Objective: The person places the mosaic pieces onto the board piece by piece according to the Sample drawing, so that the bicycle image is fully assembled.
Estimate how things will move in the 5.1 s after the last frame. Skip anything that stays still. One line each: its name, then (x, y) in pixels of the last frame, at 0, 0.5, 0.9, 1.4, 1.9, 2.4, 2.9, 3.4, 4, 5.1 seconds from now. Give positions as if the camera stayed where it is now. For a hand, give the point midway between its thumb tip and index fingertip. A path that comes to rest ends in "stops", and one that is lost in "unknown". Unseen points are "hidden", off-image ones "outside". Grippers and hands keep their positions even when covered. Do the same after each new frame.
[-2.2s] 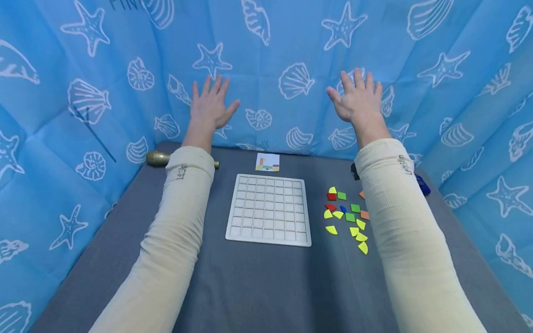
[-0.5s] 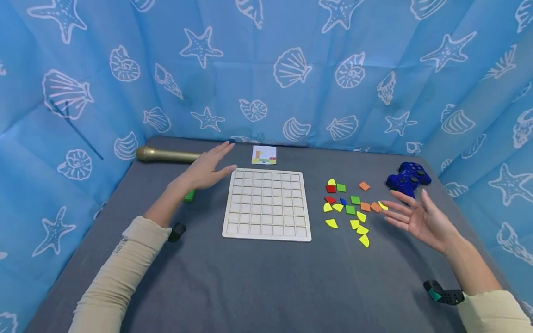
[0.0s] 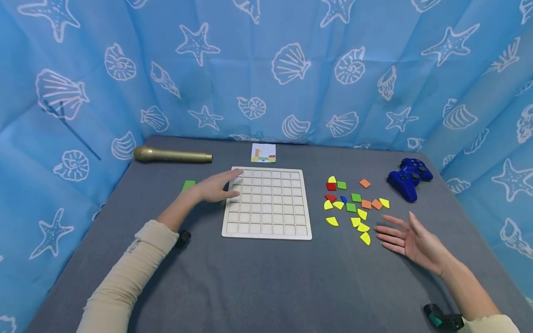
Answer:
yellow quarter-circle mosaic piece: (366, 239) (366, 239) (366, 239) (366, 239) (363, 236) (365, 235) (359, 226) (343, 211) (320, 198) (281, 188)
right hand: (402, 213) (387, 215) (379, 217) (370, 225) (365, 233) (364, 233) (360, 225) (346, 211) (324, 198) (286, 189)

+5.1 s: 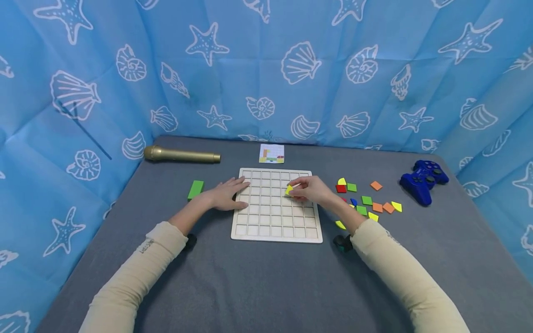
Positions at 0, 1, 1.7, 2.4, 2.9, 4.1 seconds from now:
yellow quarter-circle mosaic piece: (289, 190) (273, 188) (267, 189) stops
right hand: (294, 190) (278, 188) (272, 188) (273, 185) (274, 182) (356, 169)

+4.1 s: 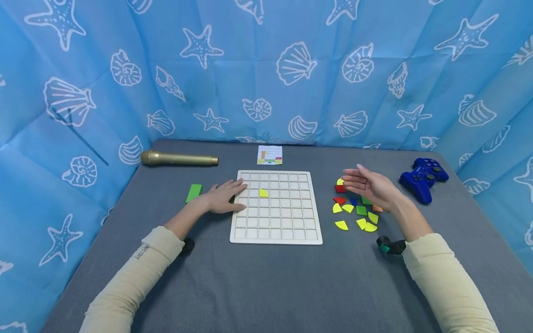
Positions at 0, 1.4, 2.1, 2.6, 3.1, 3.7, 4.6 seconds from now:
orange square mosaic piece: (389, 208) (389, 208) (389, 214) (391, 216) (390, 212) (377, 204) (329, 197)
right hand: (355, 169) (392, 187) (392, 209) (389, 212) (391, 209) (381, 200) (336, 194)

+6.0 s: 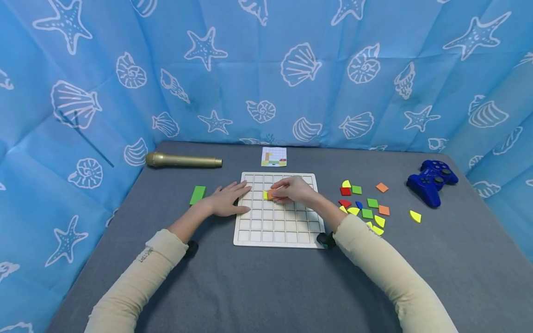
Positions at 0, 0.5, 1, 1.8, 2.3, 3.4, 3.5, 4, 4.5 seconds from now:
orange square mosaic piece: (271, 195) (263, 195) (260, 194) stops
right hand: (277, 191) (268, 191) (268, 191) (269, 188) (267, 189) (266, 177) (266, 178) (266, 180) (270, 179)

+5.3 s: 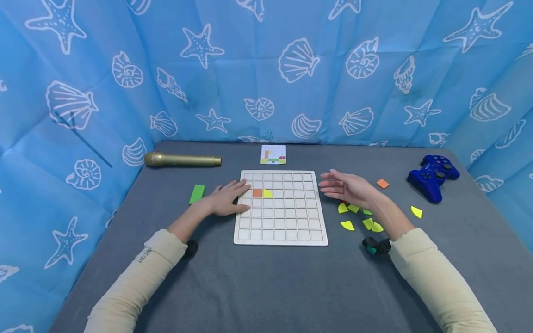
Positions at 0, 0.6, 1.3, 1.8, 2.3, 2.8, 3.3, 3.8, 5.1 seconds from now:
orange square mosaic piece: (385, 206) (385, 206) (385, 206) (385, 208) (389, 207) (386, 199) (363, 200) (333, 203) (273, 200)
right hand: (332, 173) (374, 173) (390, 192) (389, 204) (389, 205) (389, 198) (367, 198) (340, 201) (279, 199)

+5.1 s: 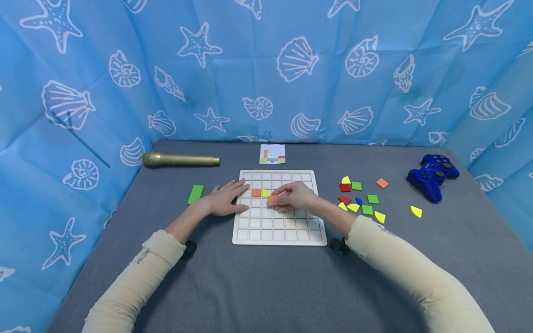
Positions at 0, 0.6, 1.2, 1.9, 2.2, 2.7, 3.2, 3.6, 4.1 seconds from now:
orange square mosaic piece: (272, 200) (260, 199) (257, 201) stops
right hand: (278, 199) (265, 199) (264, 197) (263, 196) (264, 195) (277, 195) (314, 184) (344, 171) (376, 164)

